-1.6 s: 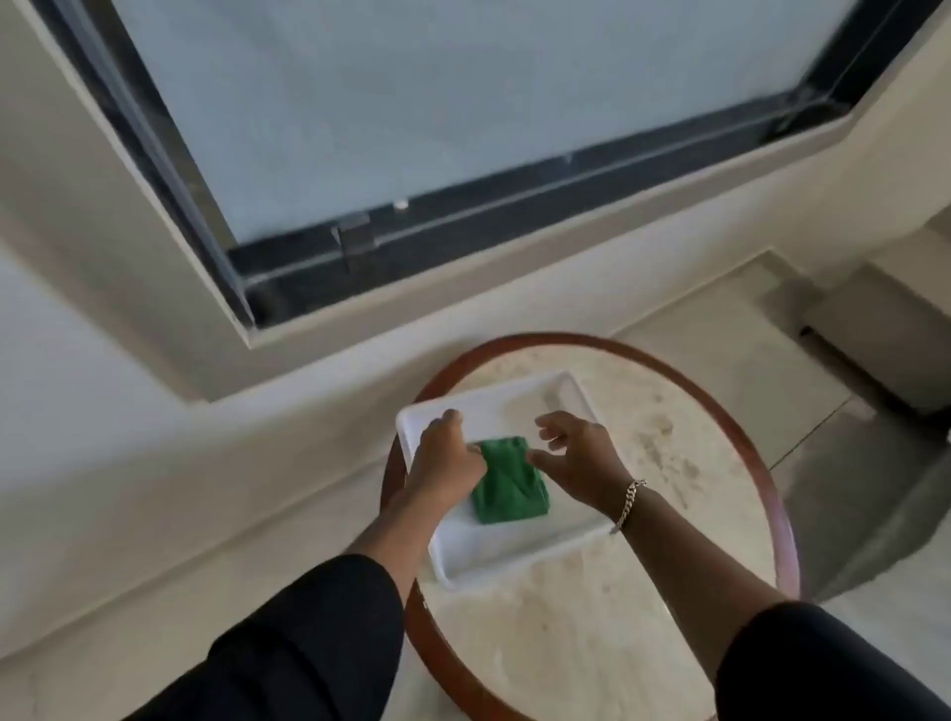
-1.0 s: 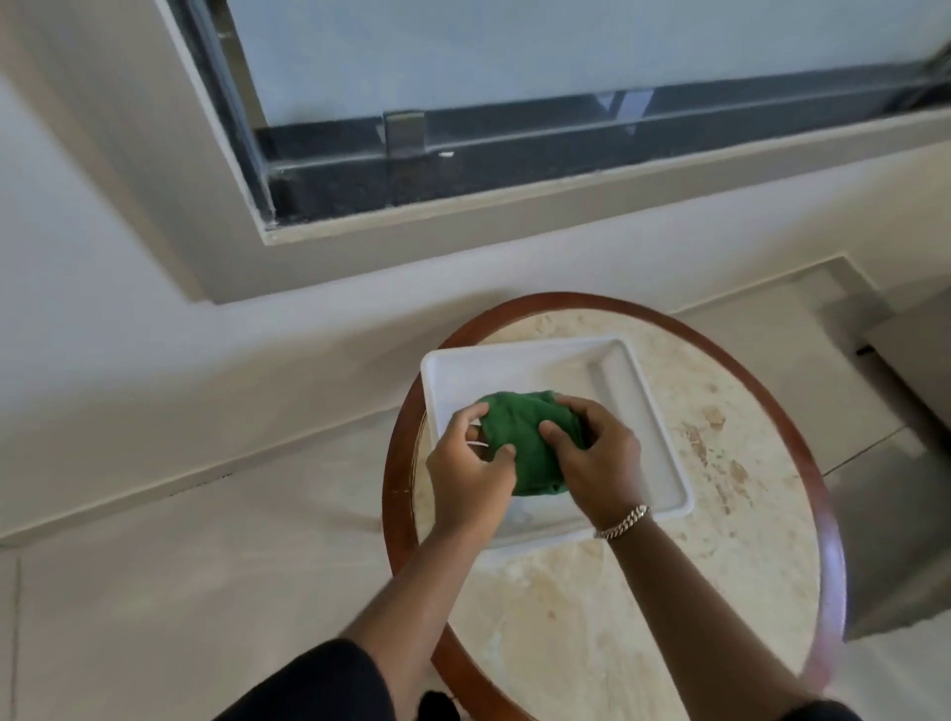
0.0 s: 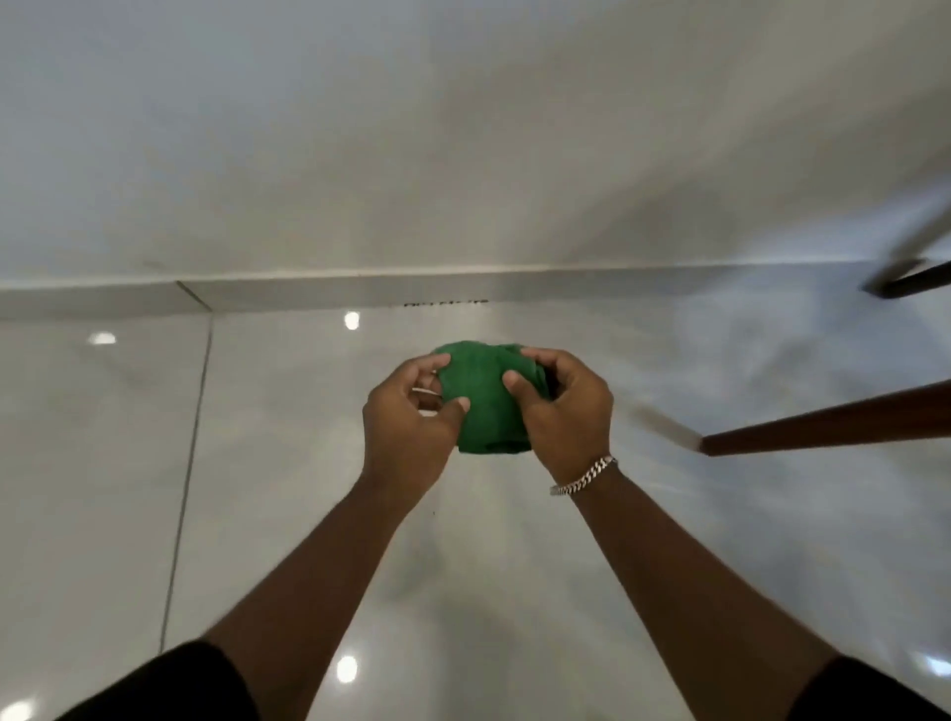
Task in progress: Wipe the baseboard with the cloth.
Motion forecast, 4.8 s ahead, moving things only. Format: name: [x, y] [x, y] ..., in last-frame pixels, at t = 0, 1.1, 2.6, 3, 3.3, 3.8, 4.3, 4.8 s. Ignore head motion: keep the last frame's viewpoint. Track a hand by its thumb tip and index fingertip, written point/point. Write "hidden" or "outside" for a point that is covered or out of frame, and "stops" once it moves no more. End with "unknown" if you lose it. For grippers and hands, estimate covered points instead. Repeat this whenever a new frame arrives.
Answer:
green cloth: [489, 395] [508, 317] [528, 332] [535, 327] [506, 316] [452, 315] [420, 315] [394, 327]
left hand: [463, 401]/[451, 357] [368, 362]/[329, 317] [357, 378]/[323, 324] stops
right hand: [507, 378]/[517, 357] [487, 326]/[496, 307] [504, 336]/[512, 312] [516, 334]/[526, 309] [497, 334]/[493, 308] [444, 339]/[437, 311] [413, 342]/[408, 316] [373, 351]/[379, 318]

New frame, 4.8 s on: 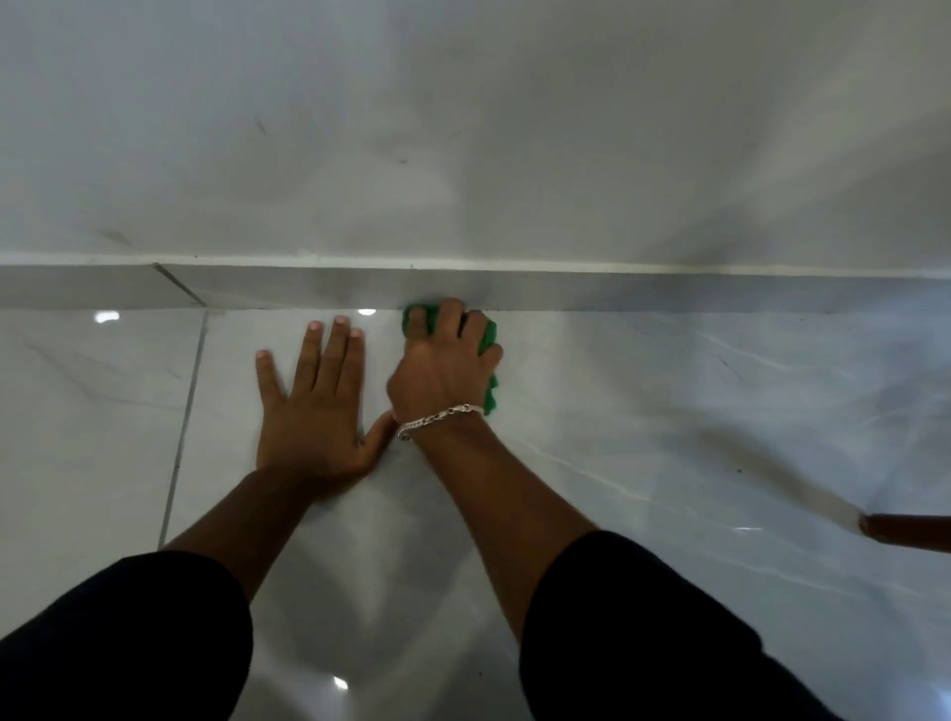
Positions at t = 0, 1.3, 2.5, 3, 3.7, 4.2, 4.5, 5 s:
green cloth: [452, 345] [555, 332] [530, 354] [625, 359] [596, 362] [604, 348] [498, 351] [530, 306]
right hand: [422, 376]/[430, 331] [546, 361]/[532, 319] [472, 370]/[479, 336] [584, 355]/[588, 325] [531, 369]/[546, 325] [562, 363]/[552, 313] [446, 371]/[453, 317] [555, 291]/[583, 287]

